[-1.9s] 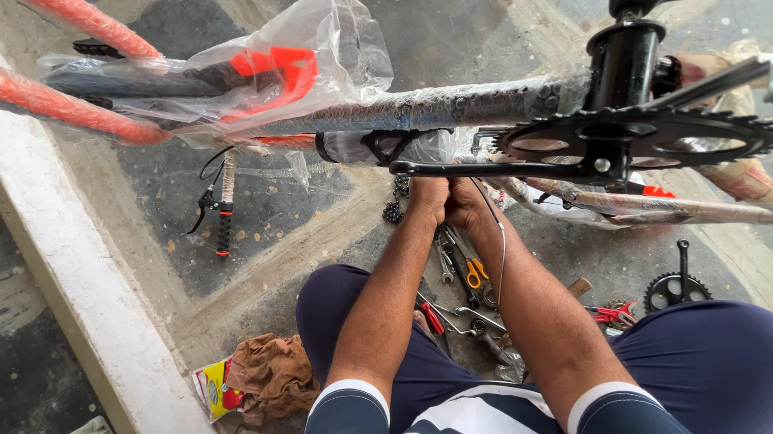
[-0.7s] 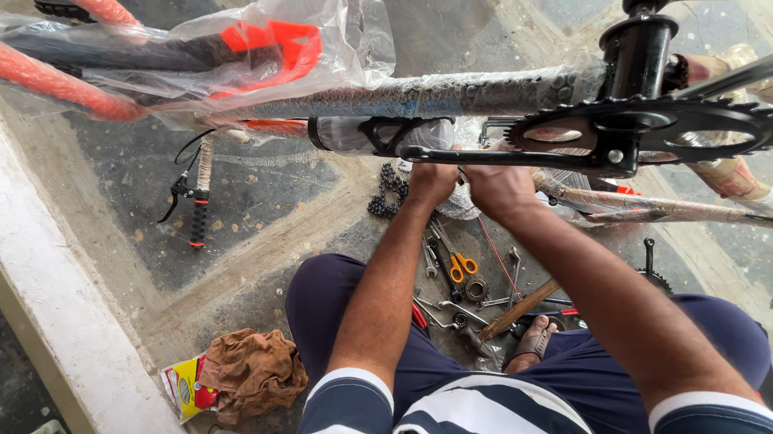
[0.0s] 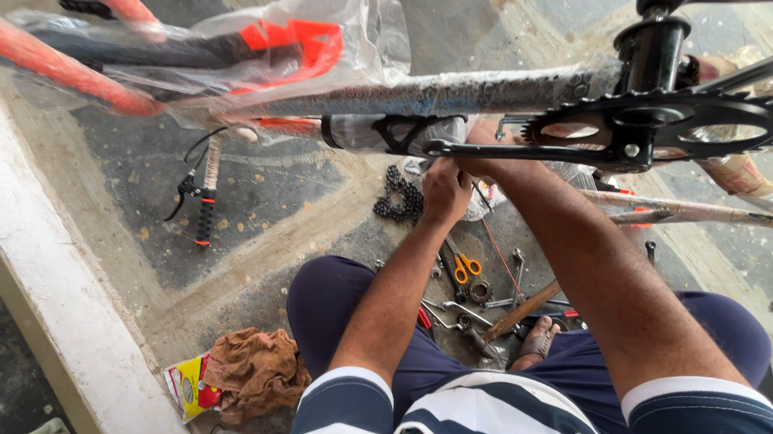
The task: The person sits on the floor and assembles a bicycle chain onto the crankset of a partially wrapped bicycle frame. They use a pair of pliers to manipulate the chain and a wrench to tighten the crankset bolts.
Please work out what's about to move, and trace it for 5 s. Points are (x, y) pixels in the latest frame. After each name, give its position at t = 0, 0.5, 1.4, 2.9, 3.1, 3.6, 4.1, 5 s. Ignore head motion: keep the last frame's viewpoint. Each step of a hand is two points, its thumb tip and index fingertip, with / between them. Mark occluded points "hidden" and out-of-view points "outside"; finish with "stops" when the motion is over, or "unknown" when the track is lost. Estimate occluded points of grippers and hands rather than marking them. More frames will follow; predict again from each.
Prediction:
left hand: (469, 168)/(467, 160) (471, 172)/(468, 171) (455, 165)/(447, 163) (468, 176)/(458, 174) (475, 182)/(456, 169) (459, 181)/(451, 171) (454, 175)/(453, 191) (457, 186)/(458, 172)
right hand: (458, 154)/(466, 146) (467, 154)/(472, 148) (456, 168)/(473, 163) (447, 163)/(453, 154) (447, 159)/(453, 151) (454, 139)/(461, 134) (452, 133)/(459, 129) (450, 165)/(455, 159)

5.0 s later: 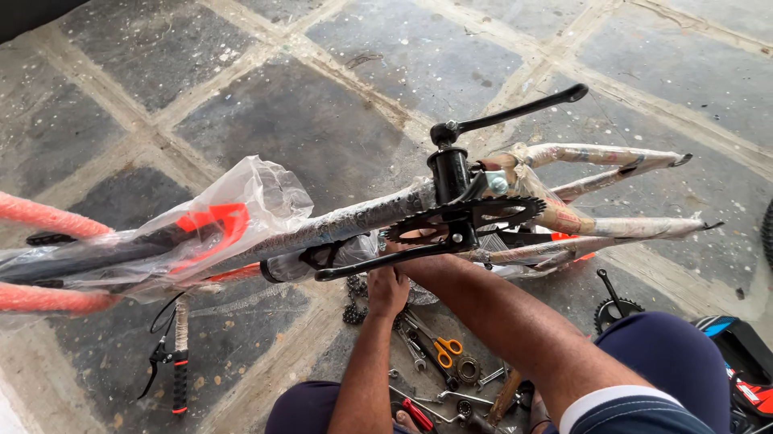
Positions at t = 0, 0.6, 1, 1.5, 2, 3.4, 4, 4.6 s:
left hand: (400, 267)/(398, 255) (392, 264)/(377, 249) (386, 250)/(384, 253) (389, 252)/(388, 246) (392, 258)/(394, 249) (386, 250)/(379, 252) (390, 243)/(383, 251) (389, 254)/(391, 249)
right hand: (387, 252)/(391, 245) (381, 255)/(385, 250) (395, 254)/(392, 247) (396, 259)/(401, 258) (390, 252)/(395, 254) (397, 253)/(399, 257) (412, 267)/(406, 265) (403, 247)/(404, 254)

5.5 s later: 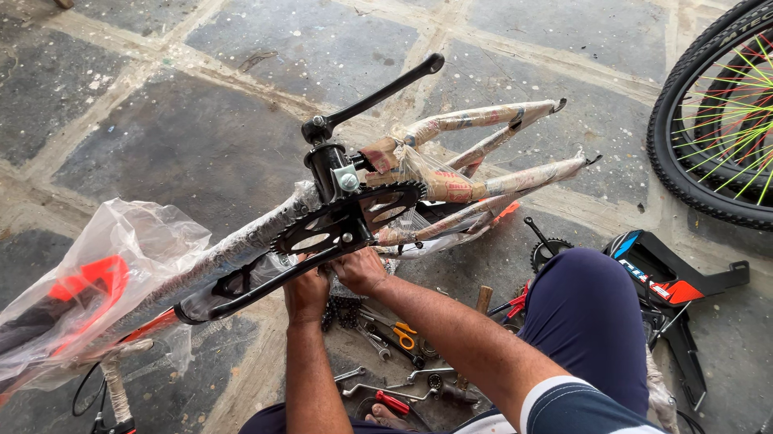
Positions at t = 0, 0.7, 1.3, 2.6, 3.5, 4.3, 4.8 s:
orange-handled scissors: (401, 332) (401, 332) (401, 332) (402, 339) (377, 367) (365, 359) (396, 334)
left hand: (319, 263)/(316, 255) (330, 254)/(326, 255) (326, 251)/(325, 264) (321, 291)/(321, 291) (315, 279)/(323, 280) (319, 283)/(327, 289) (358, 282)/(352, 268)
right hand: (329, 256)/(329, 252) (341, 253)/(345, 246) (355, 270)/(357, 265) (409, 342)/(407, 334) (399, 339)/(392, 329) (396, 347)/(390, 341) (402, 315)/(400, 319)

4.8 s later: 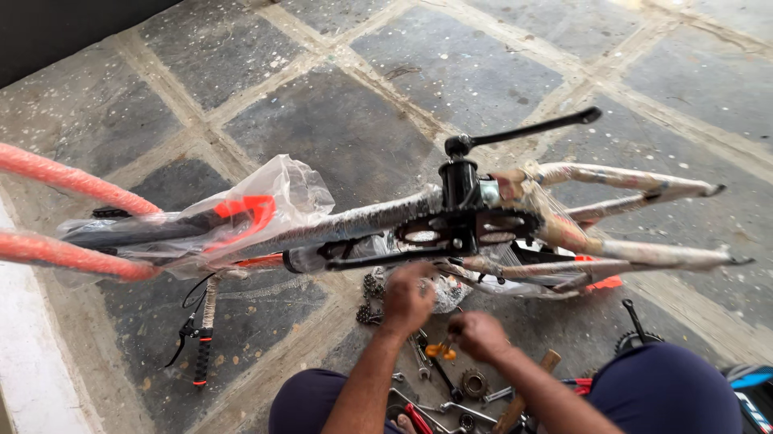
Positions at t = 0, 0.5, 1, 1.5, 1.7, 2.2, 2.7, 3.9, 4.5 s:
orange-handled scissors: (443, 347) (438, 337) (444, 348) (435, 323) (425, 316) (418, 297) (415, 302) (450, 404) (465, 409)
black brake cable: hidden (448, 292) (438, 277) (431, 264) (428, 264) hidden hidden (434, 265) (434, 265)
left hand: (430, 283)/(428, 269) (429, 286)/(443, 303) (457, 302)/(451, 319) (407, 260)/(402, 258) (402, 257)/(401, 268) (398, 259)/(397, 261) (399, 257)/(396, 261) (201, 395)/(197, 398) (271, 405)/(261, 411)
right hand: (456, 332)/(452, 334) (468, 320)/(460, 319) (439, 356)/(432, 343) (433, 328)/(428, 327) (426, 324)/(417, 320) (419, 306)/(409, 301) (415, 312)/(406, 307) (457, 409)/(454, 400) (471, 351)/(465, 334)

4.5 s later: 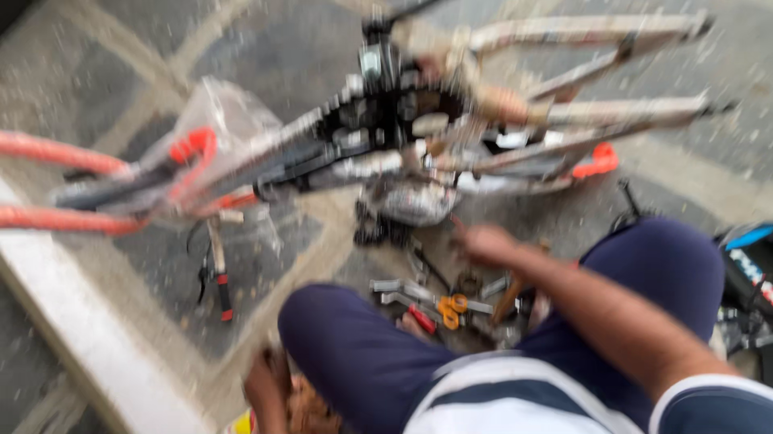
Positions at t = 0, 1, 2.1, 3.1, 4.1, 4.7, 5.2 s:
wooden-handled hammer: (510, 295) (510, 295) (498, 292) (467, 305) stops
small steel wrench: hidden hidden hidden hidden (473, 195) (471, 212) (477, 204)
left hand: (281, 338)/(275, 345) (412, 235)/(402, 230) (457, 251)/(447, 238) (455, 245)/(445, 234) (469, 200)/(457, 192) (465, 201)/(461, 201) (464, 197)/(456, 200)
right hand: (460, 261)/(453, 248) (494, 264)/(489, 259) (488, 322)/(486, 321) (494, 275)/(488, 271) (473, 200)/(472, 209) (459, 214)/(456, 212) (485, 207)/(483, 211)

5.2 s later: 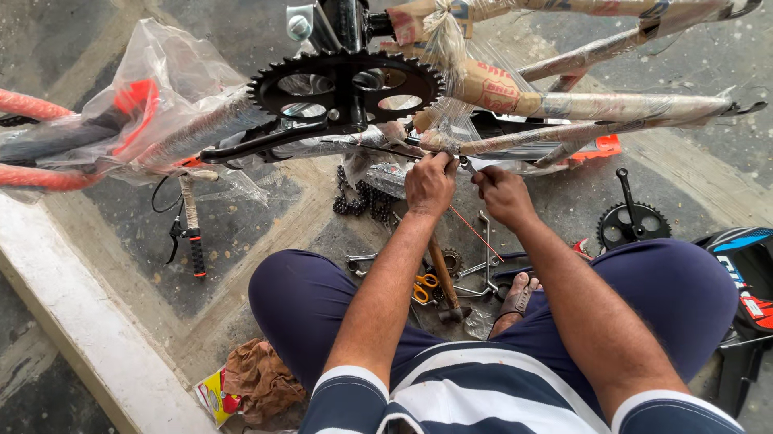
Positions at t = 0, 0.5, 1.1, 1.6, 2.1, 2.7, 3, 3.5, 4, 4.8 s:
small steel wrench: (472, 171) (475, 169) (460, 175) (451, 175) (454, 179) (472, 178) (483, 177) (474, 176) stops
left hand: (458, 162)/(449, 165) (458, 164)/(449, 166) (450, 170)/(438, 173) (455, 173)/(445, 168) (455, 174)/(443, 168) (455, 174)/(448, 174) (471, 174)/(453, 177) (471, 168)/(457, 173) (462, 173)/(454, 168) (446, 165)/(462, 165)
right hand: (480, 175)/(477, 180) (481, 170)/(481, 177) (471, 179)/(466, 185) (440, 175)/(433, 172) (439, 191)/(442, 178) (474, 195)/(467, 187) (497, 184)/(492, 179) (465, 193)/(466, 186) (465, 190)/(469, 182) (485, 198)/(483, 180)

